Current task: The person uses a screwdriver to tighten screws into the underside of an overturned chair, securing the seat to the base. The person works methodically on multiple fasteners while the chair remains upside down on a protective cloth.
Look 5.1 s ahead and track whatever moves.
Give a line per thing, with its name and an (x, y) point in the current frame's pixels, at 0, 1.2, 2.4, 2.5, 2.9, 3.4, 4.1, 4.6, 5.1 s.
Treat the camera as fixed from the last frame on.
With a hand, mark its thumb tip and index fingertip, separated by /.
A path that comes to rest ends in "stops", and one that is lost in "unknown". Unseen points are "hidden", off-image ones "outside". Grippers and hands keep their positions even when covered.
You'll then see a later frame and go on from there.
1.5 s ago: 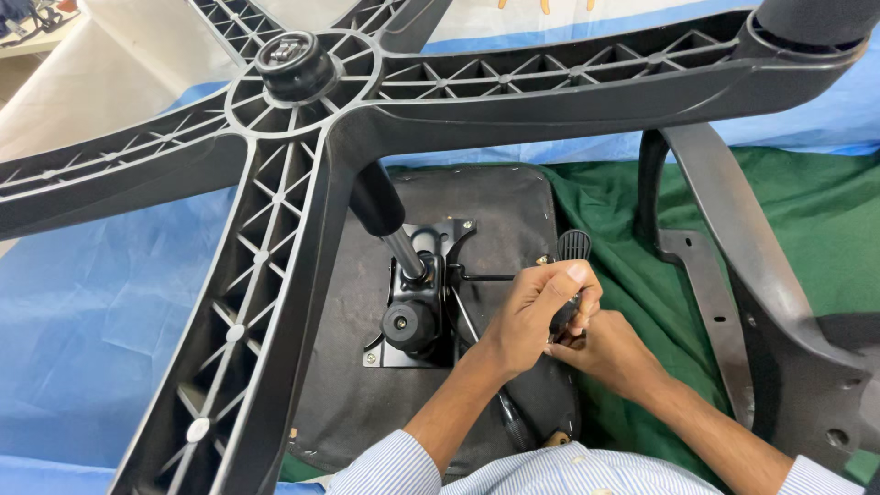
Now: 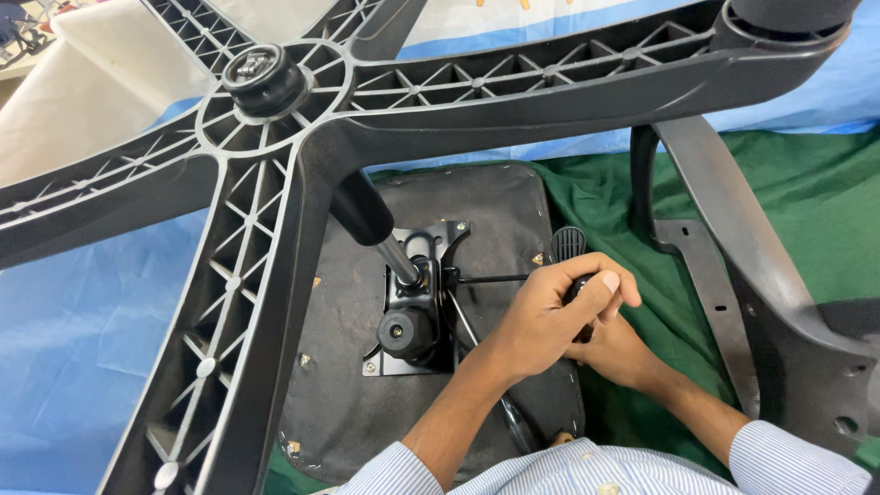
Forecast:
black-handled screwdriver: (580, 309) (577, 316) (580, 316) (580, 319) (579, 315) (581, 316) (582, 316) (569, 306) (562, 295)
left hand: (611, 280)/(624, 306) (598, 302)/(589, 298) (587, 294)/(608, 317) (589, 298)/(609, 318) (587, 295)/(605, 315) (591, 298)/(606, 315) (603, 304)/(592, 302) (593, 283)/(602, 312) (595, 283)/(581, 296)
right hand: (558, 345)/(557, 300) (551, 347)/(553, 325) (545, 352)/(550, 329) (547, 354)/(554, 327) (544, 356)/(547, 331) (544, 353)/(547, 328) (548, 348)/(544, 310) (548, 353)/(556, 340) (541, 348)/(547, 318)

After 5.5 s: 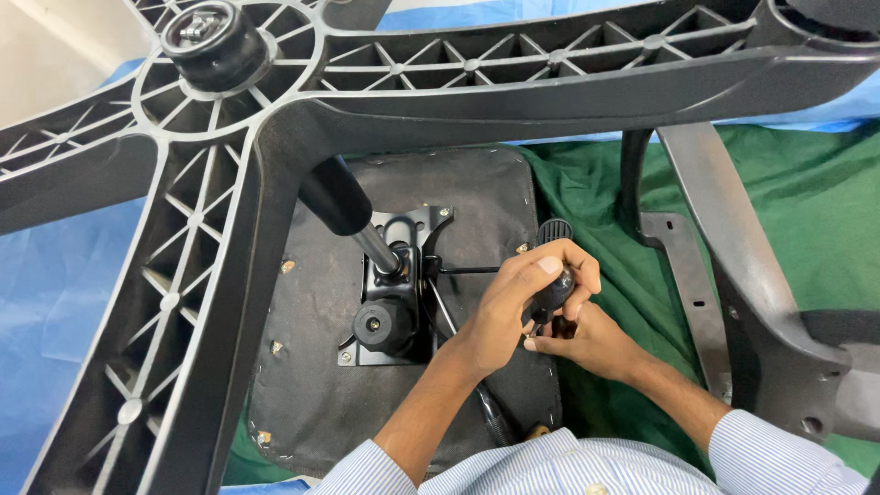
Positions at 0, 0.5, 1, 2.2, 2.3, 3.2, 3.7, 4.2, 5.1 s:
left hand: (552, 260)/(586, 291) (563, 274)/(583, 309) (564, 281)/(582, 317) (573, 273)/(585, 306) (574, 268)/(577, 306) (580, 307)/(570, 294) (572, 267)/(589, 300) (562, 294)/(588, 300) (572, 286)/(563, 270)
right hand: (530, 346)/(539, 334) (526, 350)/(538, 329) (528, 348)/(535, 315) (534, 351)/(551, 345) (531, 352)/(550, 343) (534, 348)/(540, 323) (535, 348)/(542, 347) (532, 347)/(542, 335) (531, 349)/(542, 338)

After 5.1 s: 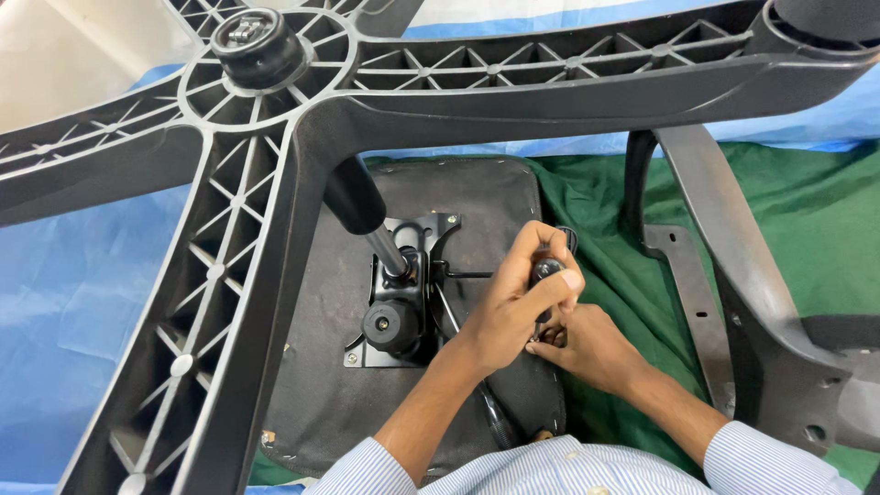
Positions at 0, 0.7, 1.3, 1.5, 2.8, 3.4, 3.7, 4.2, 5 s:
black-handled screwdriver: (546, 289) (529, 279) (539, 277) (544, 280) (546, 284) (542, 281) (548, 278) (544, 313) (546, 296)
left hand: (571, 278)/(563, 264) (543, 276)/(555, 246) (557, 263)/(565, 227) (564, 271)/(570, 240) (570, 286)/(568, 255) (565, 280)/(564, 251) (575, 283)/(568, 250) (583, 312)/(565, 297) (581, 289)/(571, 283)
right hand: (532, 349)/(542, 339) (535, 347)/(522, 327) (531, 344)/(533, 334) (532, 345)/(536, 335) (537, 344)/(538, 331) (536, 343)/(539, 332) (536, 345)/(538, 334) (543, 340)/(554, 329) (541, 339)/(541, 325)

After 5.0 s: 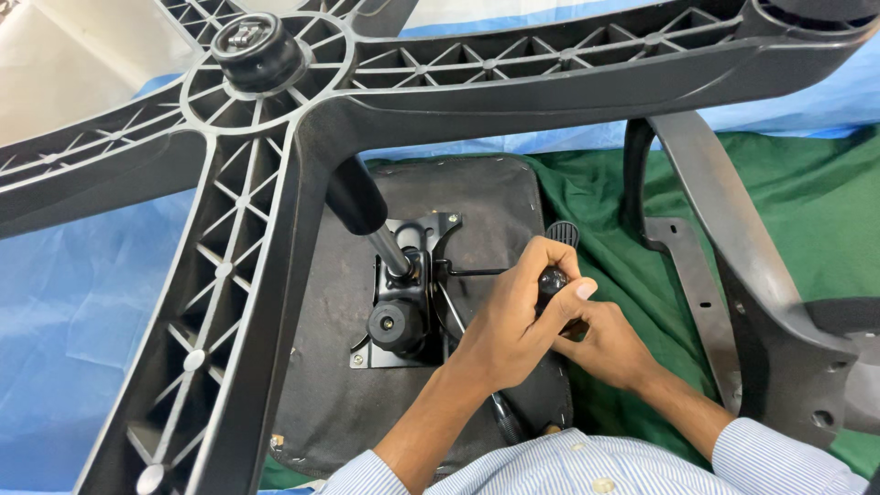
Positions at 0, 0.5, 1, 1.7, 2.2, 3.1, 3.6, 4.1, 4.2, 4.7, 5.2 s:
black-handled screwdriver: (550, 293) (557, 287) (544, 285) (580, 287) (543, 288) (550, 299) (530, 300) (520, 282) (501, 285) (483, 298) (491, 308)
small metal screw: hidden hidden hidden hidden (546, 336) (542, 340) (540, 340) (538, 340) (542, 343) (578, 320) (586, 345)
left hand: (585, 285)/(574, 279) (569, 285)/(579, 274) (577, 276)/(566, 267) (600, 294)/(610, 270) (581, 272)/(562, 270) (562, 295)/(566, 269) (577, 289)/(531, 280) (525, 264)/(528, 242) (498, 249)/(501, 232) (445, 266)/(446, 252) (476, 282)/(467, 254)
right hand: (545, 337)/(545, 323) (548, 338)/(541, 327) (544, 341)/(539, 329) (547, 341)/(547, 332) (546, 344)/(553, 328) (541, 352)/(548, 338) (538, 349)/(552, 343) (542, 348)/(533, 330) (545, 348)/(535, 333) (583, 330)/(580, 316) (600, 350)/(600, 340)

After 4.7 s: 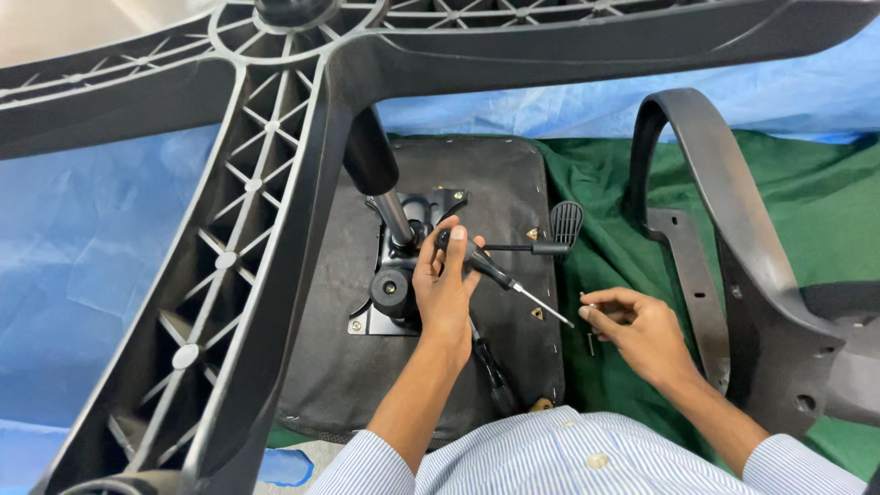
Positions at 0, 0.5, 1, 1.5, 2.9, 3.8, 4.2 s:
black-handled screwdriver: (492, 268) (501, 275) (588, 268) (633, 270) (638, 220) (616, 178) (614, 176)
small metal screw: (583, 300) (588, 326) stops
left hand: (458, 232)/(460, 222) (489, 247)/(481, 222) (556, 274)/(551, 246) (554, 387)/(551, 321) (535, 272)/(528, 236) (578, 260)/(559, 234) (575, 223)/(560, 246)
right hand: (586, 312)/(584, 300) (601, 334)/(602, 325) (573, 288)/(571, 267) (629, 266)/(631, 251) (636, 224)/(657, 193) (609, 177)/(622, 163) (611, 166)/(623, 153)

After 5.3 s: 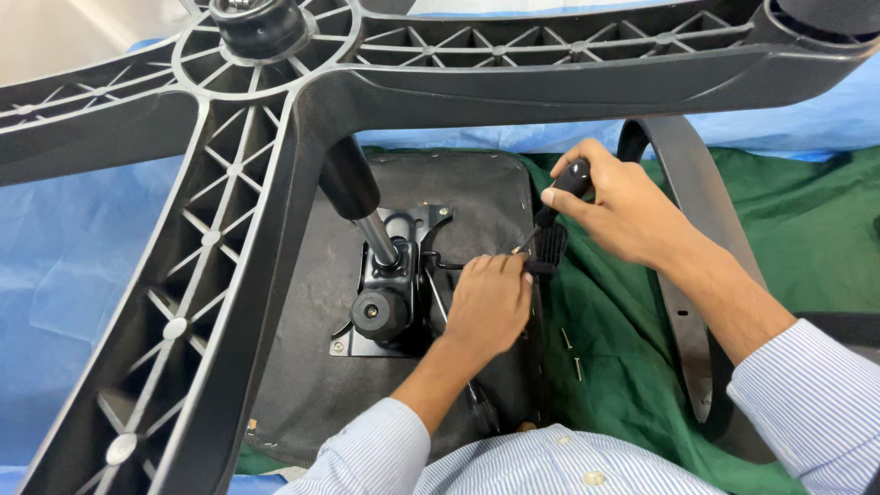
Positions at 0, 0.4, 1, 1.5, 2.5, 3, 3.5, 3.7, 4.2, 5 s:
black-handled screwdriver: (558, 198) (546, 206) (540, 212) (535, 217) (514, 226) (517, 219) (519, 221) (511, 214) (511, 215) (520, 211)
left hand: (527, 278)/(523, 257) (499, 252)/(510, 242) (520, 260)/(517, 247) (507, 250)/(516, 244) (499, 251)/(509, 244) (502, 259)/(506, 238) (412, 169)/(452, 167) (499, 218)/(500, 161) (532, 232)/(519, 214) (533, 228)/(524, 211)
right hand: (553, 197)/(567, 181) (541, 213)/(546, 191) (526, 232)/(529, 220) (533, 197)/(571, 199) (526, 212)/(524, 203) (528, 210)/(532, 202) (489, 153)/(514, 202) (501, 168)/(556, 200) (499, 184)/(516, 205) (522, 220)/(538, 200)

